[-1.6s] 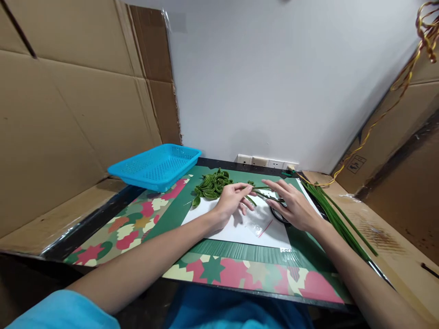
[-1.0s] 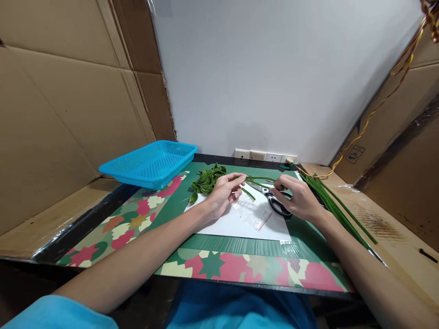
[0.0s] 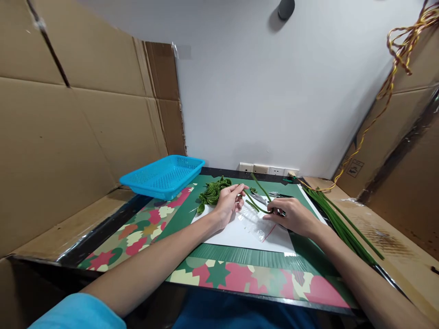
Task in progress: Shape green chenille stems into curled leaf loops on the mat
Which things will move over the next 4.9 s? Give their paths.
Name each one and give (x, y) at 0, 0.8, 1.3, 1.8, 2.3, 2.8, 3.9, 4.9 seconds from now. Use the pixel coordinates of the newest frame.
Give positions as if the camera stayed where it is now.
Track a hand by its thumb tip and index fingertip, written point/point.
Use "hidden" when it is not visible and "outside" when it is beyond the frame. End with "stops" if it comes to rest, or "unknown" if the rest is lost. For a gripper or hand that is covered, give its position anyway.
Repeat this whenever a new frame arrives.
left hand: (247, 184)/(248, 189) (252, 187)/(258, 193) (254, 188)/(258, 193) (251, 186)/(256, 189) (248, 186)/(252, 190) stops
right hand: (263, 215)/(269, 216) (264, 211)/(267, 218) (265, 213)/(267, 223) (266, 210)/(269, 221) (261, 211)/(260, 210) (264, 211)/(263, 213) (265, 210)/(264, 216) (265, 209)/(261, 210)

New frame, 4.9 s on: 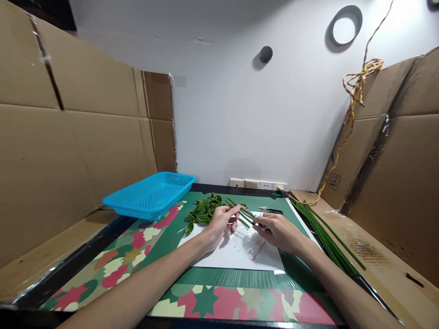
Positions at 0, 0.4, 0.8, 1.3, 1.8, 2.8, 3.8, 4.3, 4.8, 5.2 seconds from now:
right hand: (257, 227)/(253, 228) (257, 227)/(254, 227) (256, 231)/(255, 228) (255, 230)/(255, 227) (257, 227)/(255, 229) (258, 230)/(255, 233) (257, 231)/(255, 235) (257, 228)/(253, 226) (260, 221)/(254, 218) (262, 217)/(260, 217)

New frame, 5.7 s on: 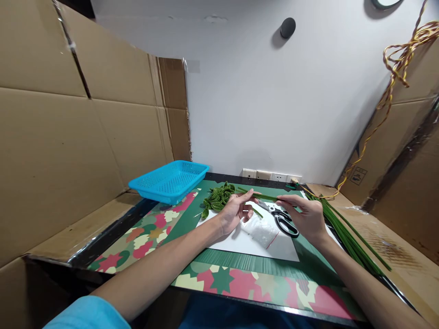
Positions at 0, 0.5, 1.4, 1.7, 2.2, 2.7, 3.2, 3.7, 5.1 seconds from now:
left hand: (254, 189)/(260, 195) (254, 189)/(259, 195) (253, 189)/(257, 193) (254, 191)/(259, 194) (254, 191)/(258, 193) (255, 192)/(259, 194) (256, 192)/(259, 194) (256, 193)/(260, 195) (265, 202)/(263, 203)
right hand: (280, 202)/(278, 201) (279, 202)/(276, 202) (280, 200)/(277, 199) (281, 199)/(278, 198) (280, 199)/(278, 195) (282, 199)/(280, 197) (283, 199)/(281, 198) (284, 198)/(281, 198) (274, 199)/(268, 194)

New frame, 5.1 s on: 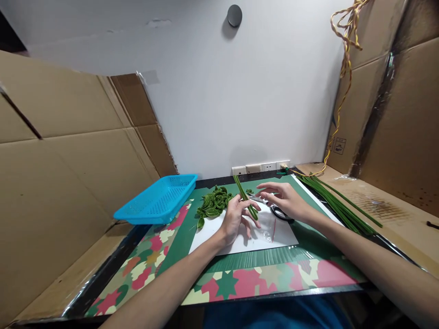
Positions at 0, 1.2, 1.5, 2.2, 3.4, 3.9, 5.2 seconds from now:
bunch of green chenille stems: (245, 196) (263, 198) (263, 197) (262, 196) (253, 193) (261, 195) (264, 195)
left hand: (253, 199)/(253, 200) (260, 206)/(258, 210) (259, 205)/(258, 209) (257, 202)/(255, 203) (245, 194)/(246, 197) (258, 204)/(257, 203) (260, 204)/(260, 209)
right hand: (261, 194)/(255, 190) (261, 195)/(265, 201) (262, 190)/(267, 202) (269, 181)/(272, 193) (260, 199)/(259, 187) (267, 186)/(267, 185) (268, 188)/(269, 184)

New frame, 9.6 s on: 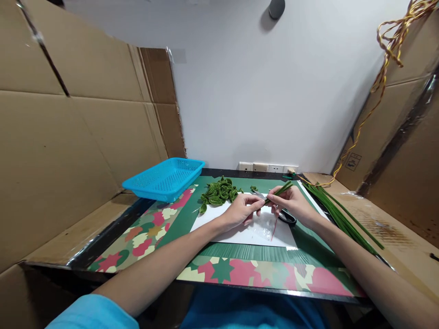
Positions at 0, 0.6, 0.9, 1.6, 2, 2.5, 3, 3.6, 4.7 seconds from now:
bunch of green chenille stems: (272, 196) (272, 195) (272, 195) (267, 197) stops
left hand: (266, 201)/(264, 212) (266, 201)/(264, 213) (268, 202)/(268, 210) (264, 195)/(263, 200) (264, 196)/(265, 199) (264, 197)/(264, 196) (263, 194)/(264, 194) (259, 192)/(262, 197) (262, 195)/(262, 198)

